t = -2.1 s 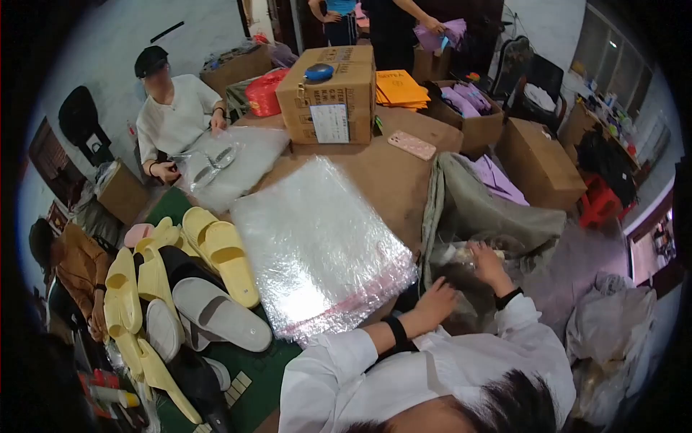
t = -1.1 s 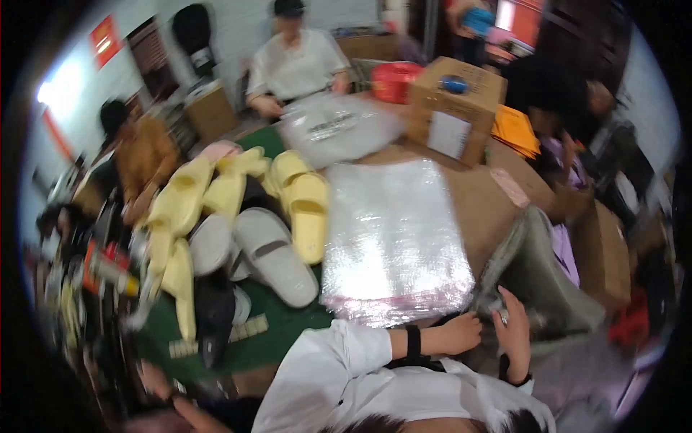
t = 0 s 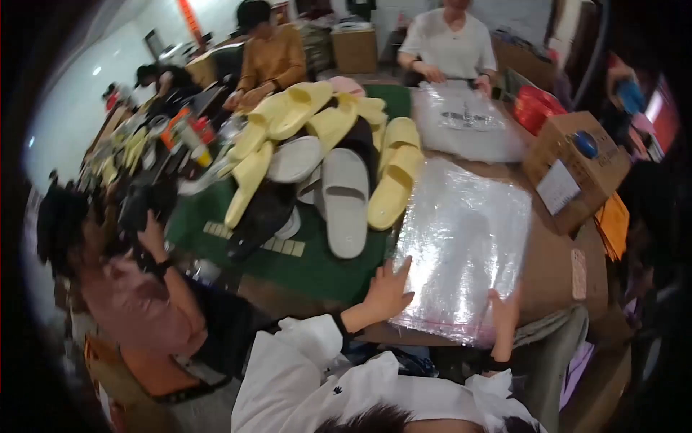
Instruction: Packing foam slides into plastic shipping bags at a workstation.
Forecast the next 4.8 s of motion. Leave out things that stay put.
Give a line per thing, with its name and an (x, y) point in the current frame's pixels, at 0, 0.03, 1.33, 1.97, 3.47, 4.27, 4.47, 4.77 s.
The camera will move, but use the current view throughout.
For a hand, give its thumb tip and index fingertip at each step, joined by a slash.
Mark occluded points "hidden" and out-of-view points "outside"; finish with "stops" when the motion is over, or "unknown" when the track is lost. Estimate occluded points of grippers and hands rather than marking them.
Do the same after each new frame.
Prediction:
yellow foam slide: (249, 182) (249, 182) (248, 187) (260, 181) (227, 136) (292, 106) (300, 105) (292, 100)
yellow foam slide: (301, 108) (301, 108) (301, 108) (301, 108) (301, 108) (388, 73) (391, 102) (386, 110)
left hand: (409, 295)/(405, 259) (411, 298)/(408, 261) (238, 170)/(242, 174) (248, 166)/(252, 165) (221, 113)/(234, 112) (305, 113)/(306, 82) (295, 137)/(286, 107) (294, 137)/(281, 107)
right hand: (491, 293)/(515, 278) (494, 293)/(517, 278) (432, 310)/(443, 288) (431, 305)/(444, 285) (428, 318)/(434, 271) (401, 70)/(418, 71) (400, 90)/(412, 87) (401, 164)/(416, 145)

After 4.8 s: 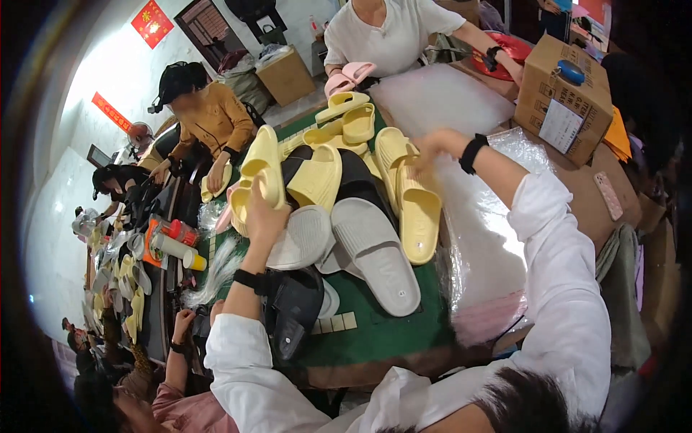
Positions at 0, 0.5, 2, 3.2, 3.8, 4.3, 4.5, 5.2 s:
yellow foam slide: (264, 166) (335, 106) hidden (344, 109) stops
yellow foam slide: (419, 211) (424, 212) (378, 138) (443, 131) (439, 133) (379, 118) (355, 145) (352, 145)
yellow foam slide: (393, 155) (393, 155) (393, 155) (393, 155) (393, 155) (418, 181) (401, 149) (406, 168)
gray foam slide: (299, 238) (299, 238) (299, 238) (297, 244) (300, 248) (294, 243) (294, 245) (282, 230)
left hand: (285, 204)/(255, 176) (307, 132)/(308, 111) (302, 182)/(300, 147) (330, 265)/(335, 225) (323, 279)/(314, 230) (305, 274)/(288, 226) (300, 278)/(284, 228) (279, 268)/(263, 233)
right hand: (412, 178)/(413, 148) (413, 193)/(401, 167) (361, 143)/(360, 111) (394, 164)/(390, 145) (400, 150)/(402, 137) (369, 162)/(361, 131) (351, 188)/(341, 164) (357, 179)/(345, 149)

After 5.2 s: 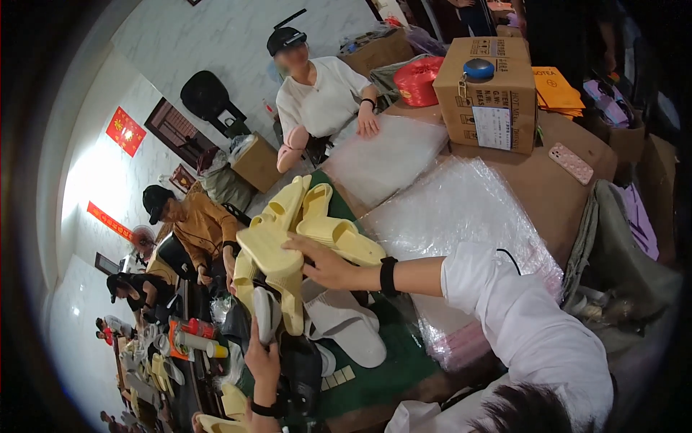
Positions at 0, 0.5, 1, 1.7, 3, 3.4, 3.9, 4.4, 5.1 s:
yellow foam slide: (270, 250) (277, 222) (277, 214) (307, 224) (312, 246) (312, 244) (313, 233) stops
yellow foam slide: (342, 240) hidden hidden (360, 242) stops
gray foam slide: (265, 314) (188, 288) (235, 262) (245, 262) hidden hidden hidden hidden hidden
gray foam slide: (345, 325) (251, 297) (262, 273) stops
black foam slide: (244, 334) (244, 334) (244, 334) (236, 319) (279, 226) (237, 219) (233, 232) (235, 242) (231, 258)
black foam slide: hidden hidden hidden (275, 301) (319, 190) (322, 199) (264, 193) (259, 206) (259, 206)
black foam slide: hidden hidden hidden (281, 365) hidden hidden hidden hidden (271, 356)
left hand: (272, 343)/(252, 319) (209, 302)/(195, 299) (233, 267)/(241, 263) (255, 335)/(228, 339) (261, 252)/(265, 235) (233, 238)/(233, 222) (226, 262)/(218, 252) (252, 281)/(231, 265) (294, 380)/(268, 364)
right hand: (303, 263)/(285, 244) (303, 233)/(296, 217) (298, 227)/(295, 212) (332, 237)/(304, 226) (342, 242)/(330, 224) (327, 228)/(324, 196) (334, 235)/(330, 206) (339, 247)/(330, 219) (381, 337)/(359, 321)

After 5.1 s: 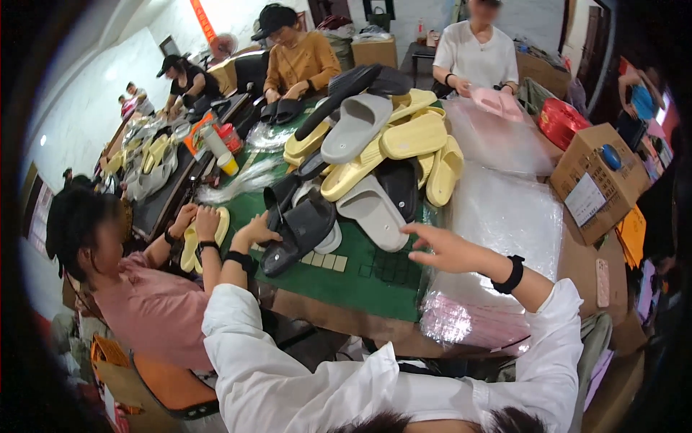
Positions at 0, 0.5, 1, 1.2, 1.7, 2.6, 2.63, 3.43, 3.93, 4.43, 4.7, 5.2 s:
black foam slide: (299, 234) (295, 232) (383, 242) (455, 246) (513, 286) (540, 275) (542, 288) (552, 354) (550, 356) (548, 358) (547, 359) (475, 335)
black foam slide: (279, 202) (284, 197) (385, 202) (450, 206) (480, 259) (514, 271) (523, 284) (534, 366) (545, 354) (534, 367) (530, 369) (463, 384)
left hand: (279, 238)/(267, 208) (273, 222)/(272, 208) (365, 238)/(363, 207) (439, 237)/(443, 223) (461, 300)/(466, 273) (453, 309)/(464, 295) (452, 310)/(465, 297) (450, 295)/(456, 291) (451, 299)/(462, 291) (451, 297)/(467, 288) (451, 288)/(462, 286) (456, 289)/(463, 283)
right hand: (415, 256)/(406, 228) (442, 338)/(435, 312) (454, 340)/(460, 284) (470, 324)/(498, 266) (534, 295)/(547, 274) (526, 277)/(534, 271) (540, 294)/(543, 287) (507, 372)/(504, 360) (503, 385)/(498, 371) (502, 407)/(496, 391) (498, 411)/(490, 394) (496, 391)/(486, 374)

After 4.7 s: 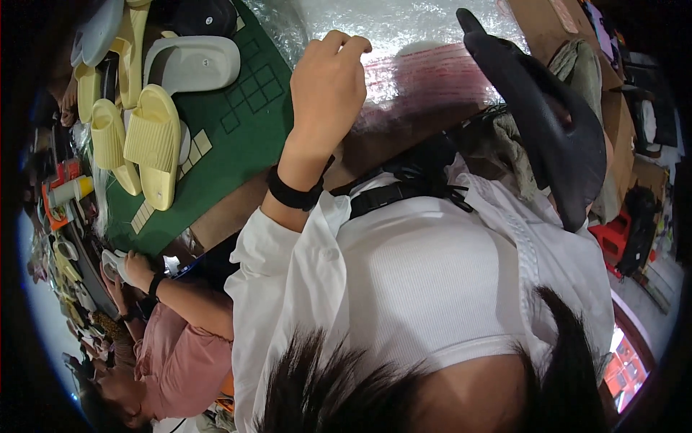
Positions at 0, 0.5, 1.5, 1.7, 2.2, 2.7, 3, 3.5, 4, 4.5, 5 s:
black foam slide: (546, 103) (436, 94) (450, 31) (450, 22) outside outside outside outside outside outside outside
black foam slide: (543, 128) (462, 186) (383, 75) (377, 59) (395, 2) outside (359, 5) (341, 13) (337, 6) outside outside
clear plastic bag: (405, 43) outside outside outside outside outside outside outside outside outside outside
left hand: (351, 58)/(365, 46) (360, 54)/(365, 42) (406, 60)/(407, 35) (430, 75)/(435, 52) (425, 62)/outside (380, 94)/(404, 37) (359, 75)/(334, 26) (368, 90)/(319, 37) (366, 87)/(302, 50) (361, 90)/(332, 42) (359, 82)/(365, 61)
right hand: (530, 200)/(506, 178) (517, 179)/(488, 157) (442, 101)/(453, 87) (437, 93)/(445, 77) (428, 48)/(442, 35) outside (384, 22)/outside (422, 87)/(420, 20) (418, 43)/(433, 32) (382, 72)/(376, 57) (387, 76)/outside

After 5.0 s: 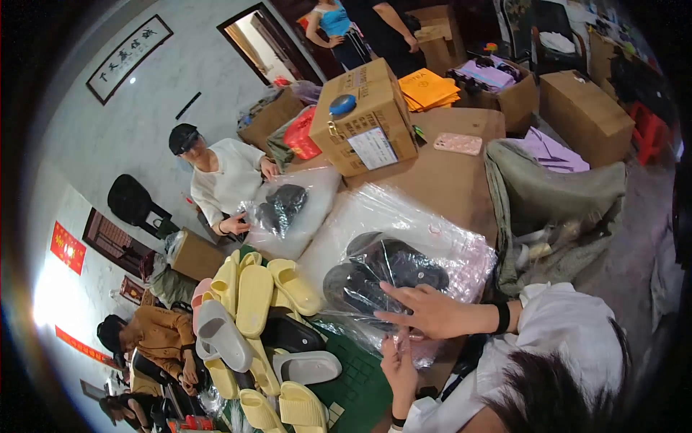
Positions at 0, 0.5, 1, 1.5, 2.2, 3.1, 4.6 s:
black foam slide: (398, 262) (421, 189) (447, 192) (454, 194) stops
black foam slide: (364, 292) (406, 207) (450, 210) stops
clear plastic bag: (384, 281) (426, 204) (471, 202) (471, 209) stops
yellow foam slide: (303, 409) (303, 409) (303, 409) (307, 418) (294, 392) (417, 241) (418, 245)
yellow foam slide: (262, 411) (262, 411) (262, 411) (262, 411) (263, 426) (379, 271) (408, 270)
left hand: (404, 342)/(400, 329) (393, 335)/(354, 329) (411, 324)/(375, 313) (303, 400)/(271, 416) (280, 415)/(272, 419) (417, 303)/(404, 291) (425, 326)/(414, 310)
right hand: (413, 332)/(375, 314) (464, 226)/(451, 215) (484, 229)/(456, 206) (425, 322)/(406, 313) (431, 322)/(410, 309) (436, 329)/(421, 319) (425, 260)/(414, 244)

